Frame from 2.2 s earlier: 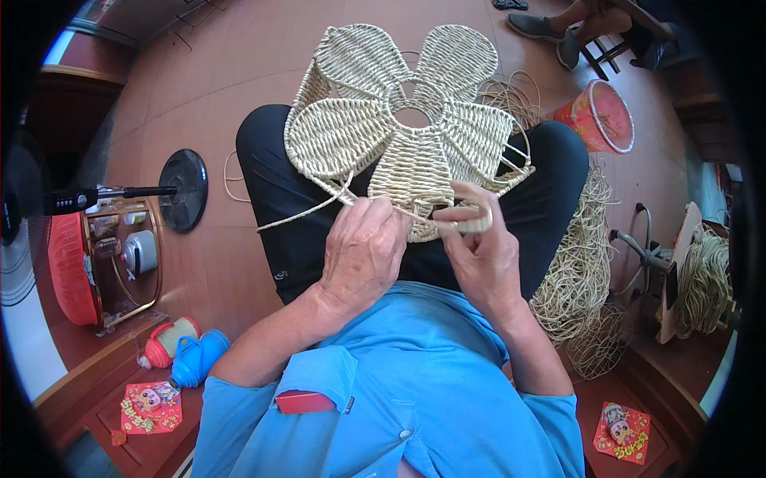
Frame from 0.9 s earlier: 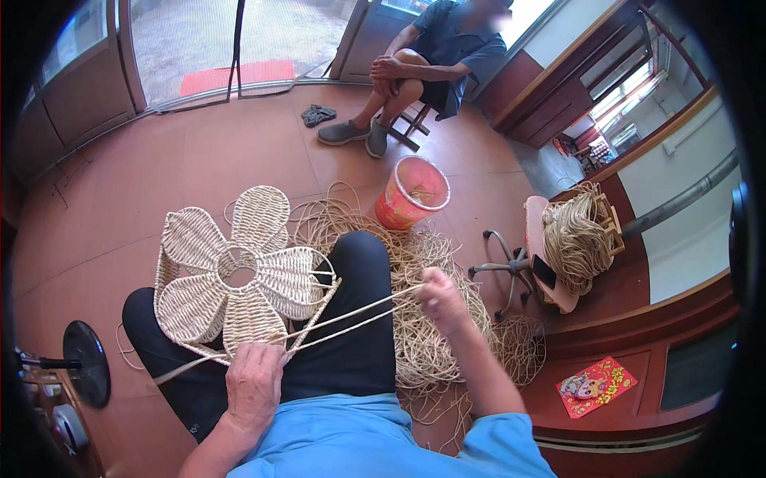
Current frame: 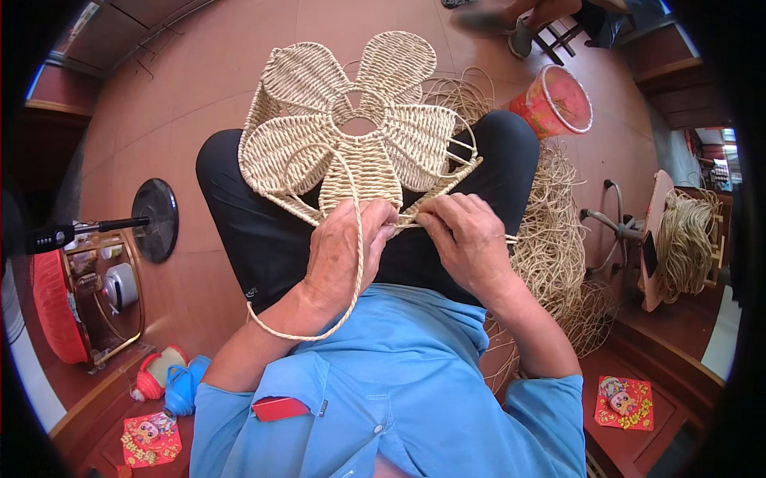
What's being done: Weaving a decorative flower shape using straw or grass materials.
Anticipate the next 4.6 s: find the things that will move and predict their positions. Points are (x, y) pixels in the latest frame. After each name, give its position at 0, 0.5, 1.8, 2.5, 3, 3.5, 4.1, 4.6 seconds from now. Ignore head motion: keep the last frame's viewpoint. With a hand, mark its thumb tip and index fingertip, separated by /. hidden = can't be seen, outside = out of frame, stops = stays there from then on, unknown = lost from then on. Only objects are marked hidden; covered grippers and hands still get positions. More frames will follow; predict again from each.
long straw cord: (359, 257) (507, 201) (459, 211) (458, 211) (459, 208) (463, 215) (458, 216) (405, 223)
left hand: (389, 231)/(389, 220) (393, 227)/(387, 220) (393, 216)/(383, 202) (389, 223)/(388, 199) (375, 225)/(400, 185) (377, 235)/(397, 200) (357, 247)/(372, 213) unknown
right hand: (424, 220)/(428, 213) (629, 205)/(629, 188) (408, 235)/(402, 191) (396, 232)/(395, 171) (391, 227)/(400, 165) (386, 236)/(403, 180) (379, 238)/(387, 223) (384, 229)/(398, 216)

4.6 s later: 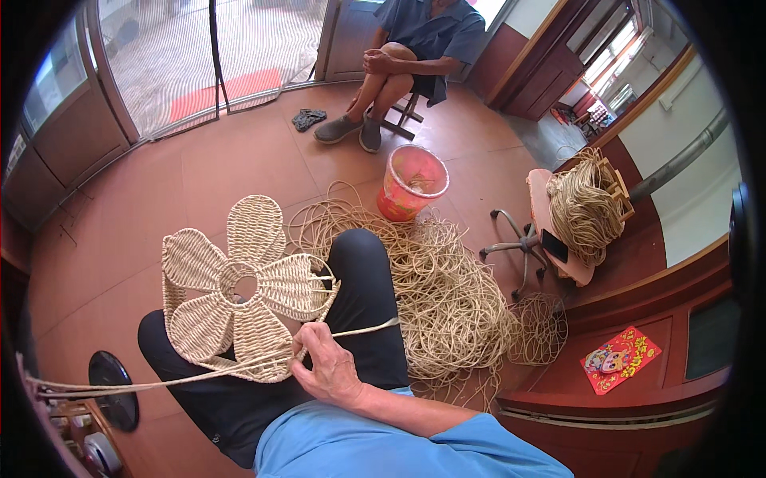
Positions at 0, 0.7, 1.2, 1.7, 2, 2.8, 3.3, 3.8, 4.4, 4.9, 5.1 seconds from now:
long straw cord: (307, 350) (270, 371) (155, 359) (124, 351) (179, 367) (166, 306) (195, 322) (196, 311) (193, 292) (208, 294) (210, 296)
right hand: (295, 360)/(300, 346) (298, 360)/(298, 342) (293, 360)/(297, 342) (296, 358)/(298, 345) (304, 357)/(308, 343) (300, 357)/(306, 345) (295, 362)/(304, 354) (293, 359)/(301, 352) (299, 356)/(300, 349) (301, 365)/(288, 350) (292, 376)/(274, 365)

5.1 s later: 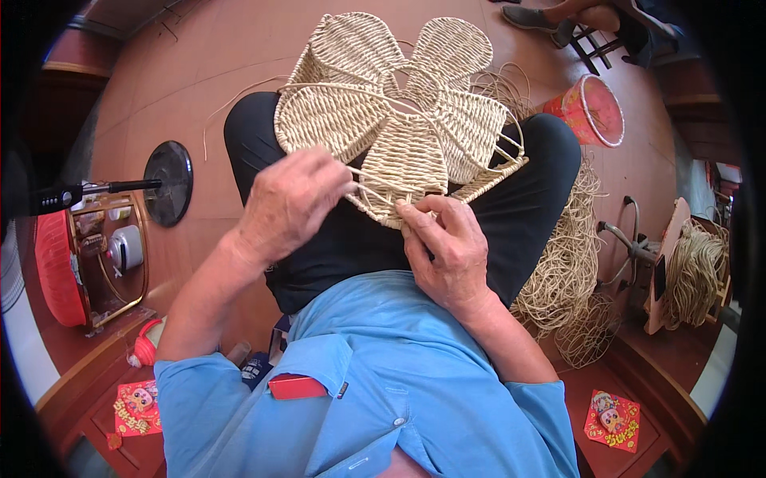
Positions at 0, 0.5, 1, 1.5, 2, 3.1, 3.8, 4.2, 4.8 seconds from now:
long straw cord: (365, 91) (350, 93) (354, 94) (352, 96) (336, 194) (326, 185) (303, 208) (297, 204) (333, 195)
left hand: (347, 186)/(340, 181) (414, 190)/(432, 171) (382, 205)/(392, 154) (382, 199)/(384, 143) (277, 171)/(291, 159) (284, 187)/(285, 175) (224, 193)/(227, 181) (238, 193)/(244, 204) (312, 199)/(310, 202)
right hand: (414, 230)/(404, 207) (400, 233)/(398, 208) (400, 237)/(399, 205) (401, 247)/(394, 211) (399, 240)/(399, 194) (372, 209)/(385, 216) (374, 210)/(385, 218) (376, 208)/(386, 215) (371, 205)/(383, 211)

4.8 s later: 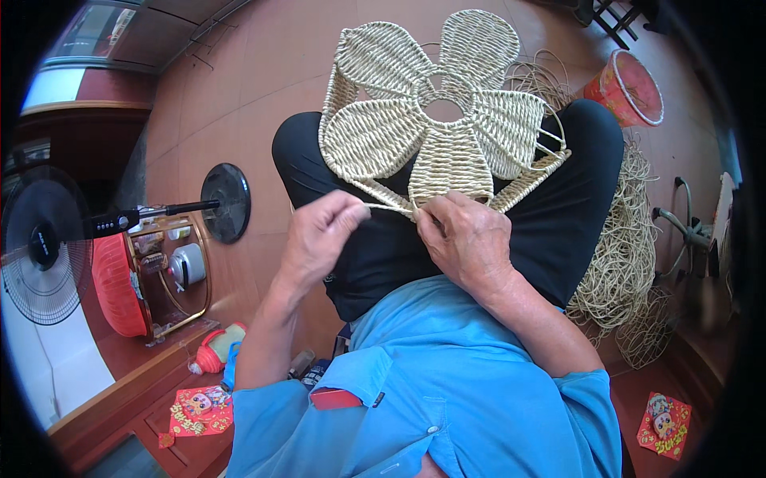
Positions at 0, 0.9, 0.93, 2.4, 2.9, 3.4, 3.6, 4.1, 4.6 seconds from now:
long straw cord: (385, 208) (408, 215) (408, 215) (511, 230) (499, 278) (335, 183) (325, 160) (301, 167) (271, 252)
left hand: (364, 213)/(364, 216) (405, 214)/(409, 222) (404, 214)/(409, 222) (449, 274)/(431, 264) (274, 224)/(280, 236) (200, 181)/(214, 192) (183, 159)/(196, 167) (147, 159)/(155, 163) (84, 257)/(81, 252)
right hand: (422, 214)/(435, 220) (434, 216)/(436, 205) (434, 216)/(436, 205) (613, 176)/(600, 176) (710, 314)/(709, 311) (681, 224)/(682, 218) (506, 247)/(503, 236) (442, 210)/(439, 195) (421, 219)/(432, 205)

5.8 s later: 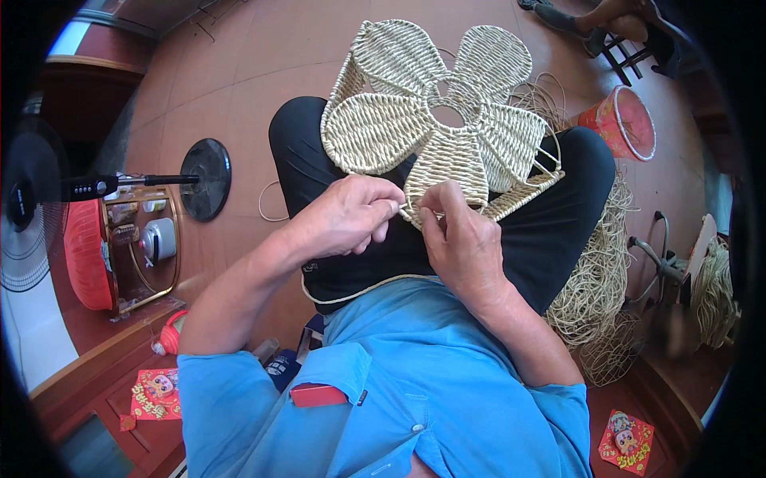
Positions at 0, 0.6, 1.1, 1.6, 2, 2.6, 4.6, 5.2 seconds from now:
long straw cord: (353, 293) (357, 288) (403, 279) (551, 193) (498, 129) (382, 202) (507, 234) (547, 198)
left hand: (394, 205)/(403, 207) (399, 213)/(408, 218) (400, 217)/(405, 208) (437, 214)/(436, 209) (440, 215)/(440, 209) (444, 247)/(442, 212) (464, 225)/(450, 226) (465, 222)/(449, 224)
right hand: (425, 209)/(434, 202) (426, 205)/(427, 195) (450, 213)/(451, 205) (615, 190)/(622, 191) (545, 222)/(548, 221) (461, 210)/(470, 197) (644, 241)/(648, 232) (646, 215)/(645, 214)

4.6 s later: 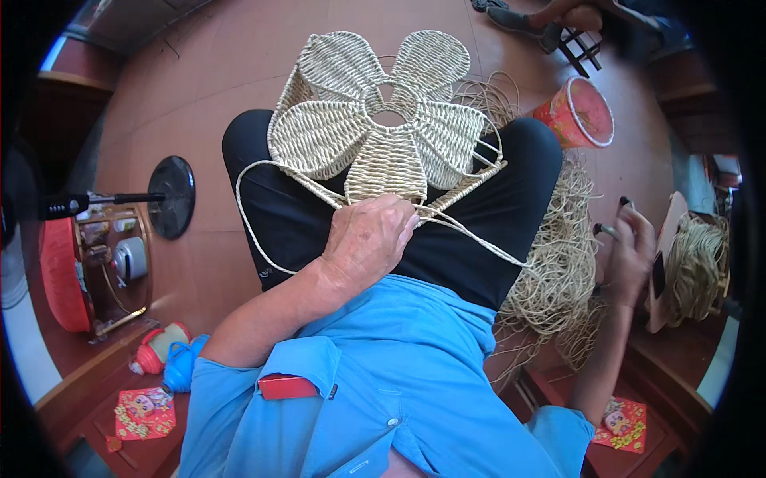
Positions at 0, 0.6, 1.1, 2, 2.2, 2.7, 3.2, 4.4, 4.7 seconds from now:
long straw cord: (461, 228) (513, 195) (491, 215) (507, 215) (507, 216) (508, 215) (508, 215) (260, 230) (300, 229)
left hand: (416, 222)/(403, 224) (417, 219)/(403, 222) (433, 207)/(414, 215) (433, 211)/(421, 208) (430, 217)/(425, 205) (413, 215)/(422, 205) (418, 216)/(413, 210) (80, 233)/(88, 229) (200, 183)/(202, 183)
right hand: (620, 231)/(624, 221) (618, 203)/(618, 203) (645, 254)/(649, 247) (440, 220)/(441, 168) (437, 220)/(441, 171) (438, 223)/(441, 166) (436, 221)/(441, 170) (424, 216)/(432, 209) (430, 222)/(442, 196)

